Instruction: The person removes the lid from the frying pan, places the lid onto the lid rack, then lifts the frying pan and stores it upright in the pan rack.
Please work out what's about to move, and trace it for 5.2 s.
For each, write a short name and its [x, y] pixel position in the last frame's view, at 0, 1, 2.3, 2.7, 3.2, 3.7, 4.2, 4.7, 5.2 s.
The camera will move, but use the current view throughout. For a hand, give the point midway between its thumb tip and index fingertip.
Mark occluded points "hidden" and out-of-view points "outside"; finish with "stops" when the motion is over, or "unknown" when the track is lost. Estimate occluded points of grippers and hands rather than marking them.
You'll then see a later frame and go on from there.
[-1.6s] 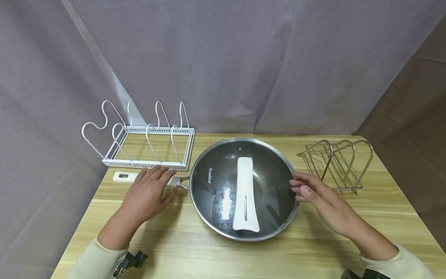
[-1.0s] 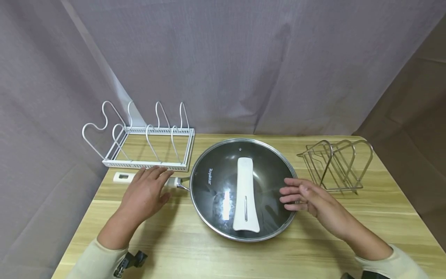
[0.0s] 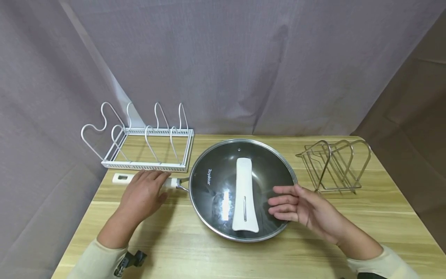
right hand: [291, 187] [283, 189] [269, 191] [263, 196] [256, 204] [248, 206] [244, 205] [242, 203] [242, 202]

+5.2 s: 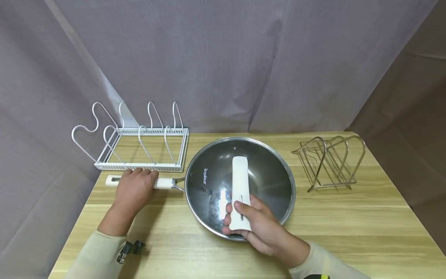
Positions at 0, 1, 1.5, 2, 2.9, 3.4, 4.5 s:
glass lid with white handle: [240, 187] [241, 188] [241, 188] [242, 187] [246, 184] [248, 183] [256, 179]
left hand: [162, 184] [162, 183] [162, 183] [163, 184] [163, 182] [165, 184] [182, 181]
right hand: [239, 201] [239, 199] [241, 200] [242, 199] [245, 195] [247, 195] [255, 191]

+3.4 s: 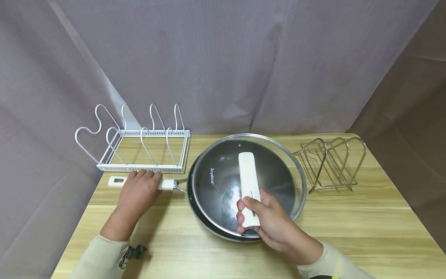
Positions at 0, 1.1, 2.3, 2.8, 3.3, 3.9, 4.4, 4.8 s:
glass lid with white handle: [249, 184] [257, 180] [262, 176] [266, 174] [267, 172] [270, 171] [273, 170] [276, 170]
left hand: [167, 185] [184, 182] [201, 186] [204, 188] [205, 189] [206, 189] [208, 189] [210, 190]
right hand: [248, 196] [256, 192] [261, 191] [265, 190] [266, 189] [268, 187] [272, 189] [275, 190]

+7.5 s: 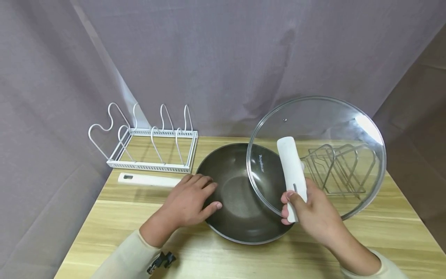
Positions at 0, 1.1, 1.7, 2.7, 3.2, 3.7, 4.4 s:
glass lid with white handle: [299, 164] [306, 162] [306, 161] [311, 161] [314, 160] [318, 158] [319, 157]
left hand: [226, 193] [234, 193] [237, 192] [243, 190] [249, 188] [252, 187] [260, 187]
right hand: [294, 187] [300, 185] [301, 185] [305, 184] [308, 184] [311, 183] [313, 182]

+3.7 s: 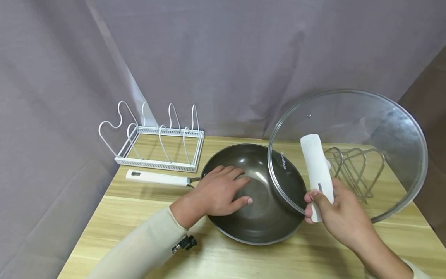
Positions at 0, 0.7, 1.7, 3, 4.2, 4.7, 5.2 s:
glass lid with white handle: [325, 161] [327, 160] [335, 156] [342, 154] [348, 152] [352, 152] [357, 150]
left hand: [258, 188] [265, 189] [274, 191] [280, 191] [284, 191] [285, 191] unknown
right hand: [319, 186] [321, 185] [327, 183] [334, 182] [341, 183] [345, 183] [349, 182]

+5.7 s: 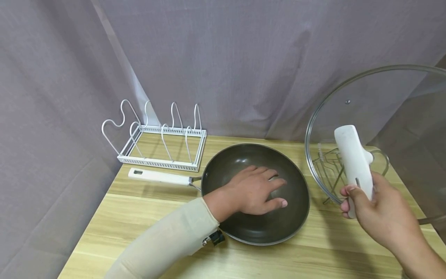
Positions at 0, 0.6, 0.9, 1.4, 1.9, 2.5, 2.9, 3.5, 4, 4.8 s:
glass lid with white handle: [364, 150] [365, 151] [366, 151] [367, 152] [367, 151] [367, 150] [369, 148] [374, 145] [380, 143] [390, 140]
left hand: [293, 191] [298, 188] [298, 187] [302, 184] [306, 184] [309, 183] [312, 183] [315, 183] [316, 182] [319, 179]
right hand: [356, 183] [357, 184] [358, 183] [358, 183] [359, 182] [359, 182] [361, 181] [363, 179] [368, 175] [377, 174]

